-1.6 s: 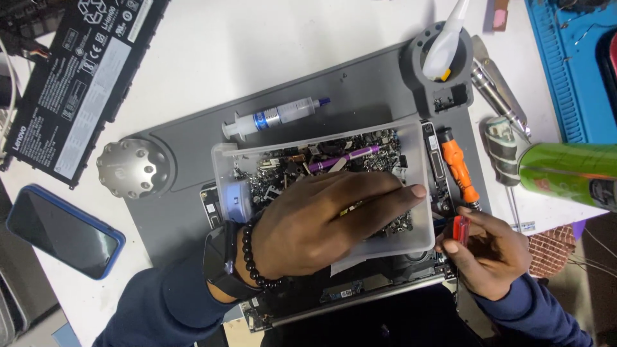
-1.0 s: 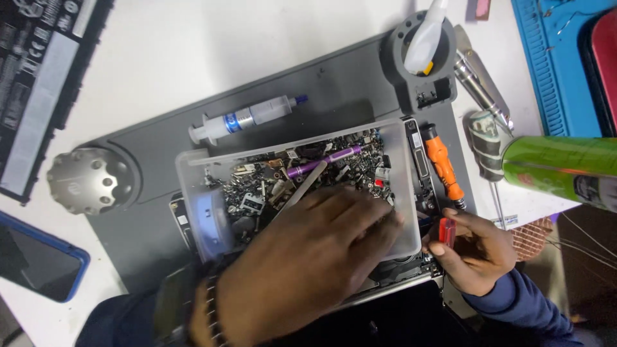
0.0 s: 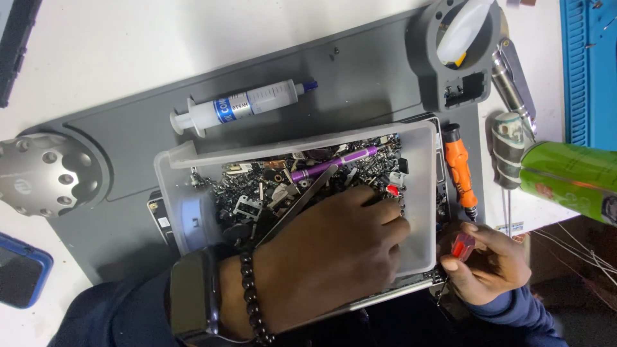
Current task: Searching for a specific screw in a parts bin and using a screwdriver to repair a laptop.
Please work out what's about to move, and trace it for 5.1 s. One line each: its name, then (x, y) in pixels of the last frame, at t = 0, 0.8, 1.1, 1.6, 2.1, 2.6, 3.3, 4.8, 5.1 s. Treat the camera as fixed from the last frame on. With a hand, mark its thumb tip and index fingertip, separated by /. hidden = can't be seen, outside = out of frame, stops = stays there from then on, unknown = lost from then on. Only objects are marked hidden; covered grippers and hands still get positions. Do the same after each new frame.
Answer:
red-handled screwdriver: (462, 247) (461, 251) (460, 251) (460, 246) (467, 247) (482, 262) (471, 246) outside outside
clear plastic parts bin: (299, 210) (299, 210) (299, 210) (299, 210) (299, 210) (299, 210) (326, 205) stops
left hand: (390, 257)/(368, 266) (396, 251)/(377, 261) (387, 232)/(362, 252) (393, 243)/(375, 256) (390, 239)/(399, 249) (382, 261)/(380, 252) (349, 269)/(349, 238) outside outside
right hand: (445, 259)/(473, 230) (445, 262)/(475, 232) (444, 262)/(471, 234) (444, 259)/(471, 228) (452, 258)/(474, 226) (467, 271)/(492, 241) (456, 258)/(479, 227) (278, 206)/(247, 183) (284, 200)/(251, 179)

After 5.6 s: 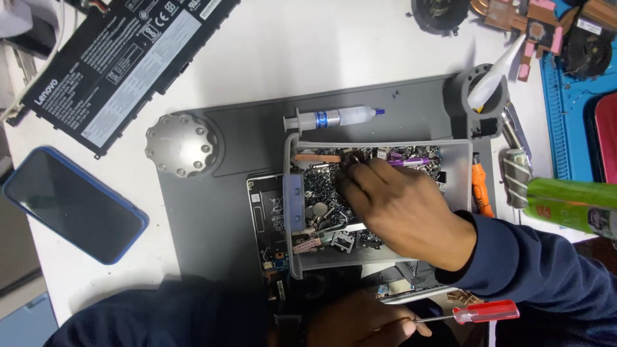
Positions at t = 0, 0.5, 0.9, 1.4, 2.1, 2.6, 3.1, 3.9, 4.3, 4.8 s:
pinch of small screws: hidden hidden hidden (382, 195) (381, 205) hidden hidden (394, 188) (395, 174) (396, 174)
left hand: (415, 323)/(431, 338) (420, 325)/(432, 336) (421, 325)/(432, 334) (420, 324)/(433, 336) (419, 322)/(430, 336) (416, 327)/(429, 337) (421, 335)/(434, 343) (414, 327)/(429, 339) (414, 322)/(428, 337) (412, 322)/(427, 334)
right hand: (373, 185)/(350, 179) (341, 200)/(363, 197) (373, 200)/(348, 190) (384, 188)/(385, 174) (386, 202)/(397, 184) (404, 201)/(369, 178) (393, 198)/(358, 177) (399, 189)/(387, 178) (411, 167)/(386, 159) (401, 197)/(387, 161)

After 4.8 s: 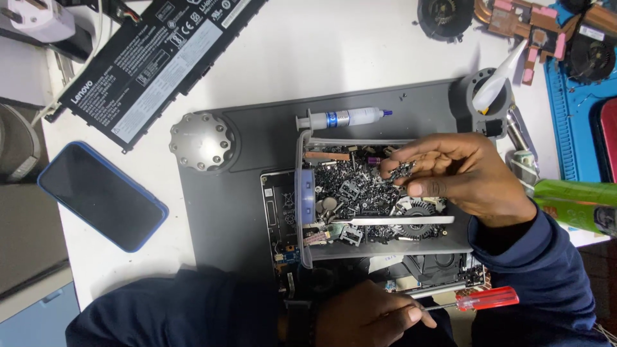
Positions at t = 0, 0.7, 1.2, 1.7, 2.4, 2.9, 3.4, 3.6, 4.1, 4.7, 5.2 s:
pinch of small screws: (401, 171) (408, 171) (404, 159) (404, 160) (410, 160) (411, 170) (408, 179) (413, 177) stops
right hand: (406, 193)/(393, 158) (410, 180)/(403, 161) (422, 164)/(403, 143) (416, 171)/(403, 144) (417, 170)/(408, 144) (423, 165)/(419, 156) (413, 174)/(410, 151) (414, 177)/(413, 157) (413, 187)/(422, 159) (399, 200)/(417, 175) (433, 201)/(456, 179)

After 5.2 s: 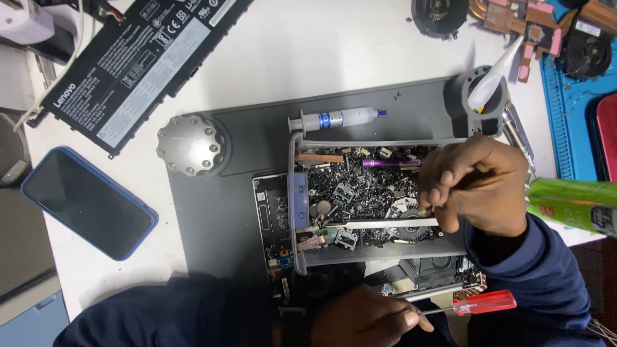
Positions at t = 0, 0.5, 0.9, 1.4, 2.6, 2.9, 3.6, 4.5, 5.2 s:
pinch of small screws: (411, 180) (413, 176) (415, 172) (413, 171) (414, 172) (414, 172) (407, 157) (406, 169) (402, 176)
right hand: (428, 204)/(452, 182) (437, 225)/(455, 193) (416, 166)/(415, 155) (416, 159)/(409, 153) (421, 157)/(414, 158) (420, 157)/(412, 157) (419, 154)/(398, 137) (410, 171)/(408, 131) (405, 177)/(412, 143)

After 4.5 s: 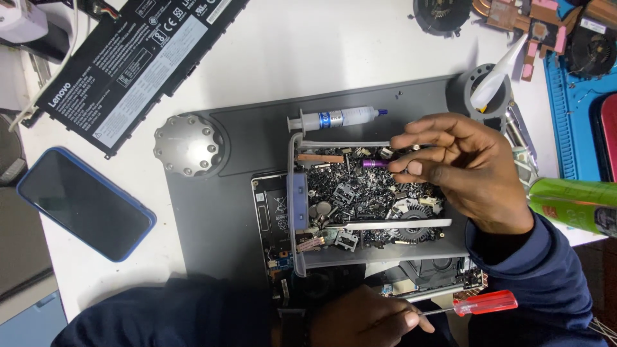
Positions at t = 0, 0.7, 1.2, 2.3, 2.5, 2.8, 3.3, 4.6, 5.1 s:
red-handled screwdriver: (468, 307) (468, 306) (467, 307) (467, 307) (467, 305) (466, 306) (463, 315) (463, 319) (462, 310)
pinch of small screws: (407, 169) (403, 176) (395, 181) (396, 181) (390, 182) hidden hidden hidden hidden
handful of screws and metal bits: hidden hidden hidden hidden hidden hidden hidden (371, 203) (373, 187)
left hand: (414, 316)/(430, 333) (415, 314)/(431, 333) (415, 317)/(431, 333) (416, 315)/(431, 333) (416, 314)/(431, 333) (414, 314)/(431, 332) (409, 320)/(428, 339) (411, 328)/(427, 345) (407, 317)/(425, 337)
right hand: (412, 170)/(409, 130) (406, 177)/(414, 142) (400, 185)/(409, 160) (399, 184)/(403, 167) (393, 183)/(388, 176) (383, 189)/(367, 187) (361, 220)/(310, 204) (371, 213)/(363, 200) (391, 184)/(365, 166)

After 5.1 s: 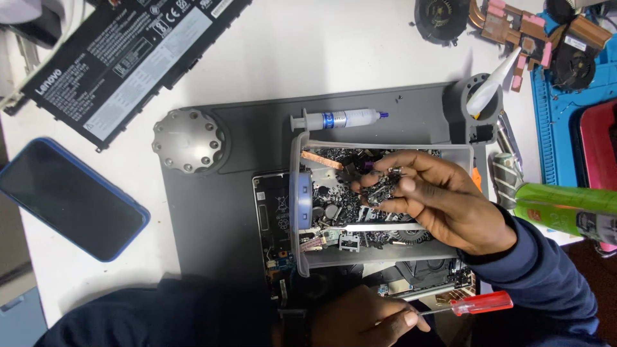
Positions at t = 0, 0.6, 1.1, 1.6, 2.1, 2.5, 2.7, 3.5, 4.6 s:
handful of screws and metal bits: (382, 187) (387, 198) (409, 190) (397, 190) stops
right hand: (400, 184)/(374, 166) (395, 203)/(379, 189) (405, 200)/(400, 194) (403, 198)/(387, 183) (421, 209)/(388, 177) (424, 206)/(388, 169) (425, 204)/(388, 162) (419, 212)/(391, 168) (411, 199)/(390, 172)

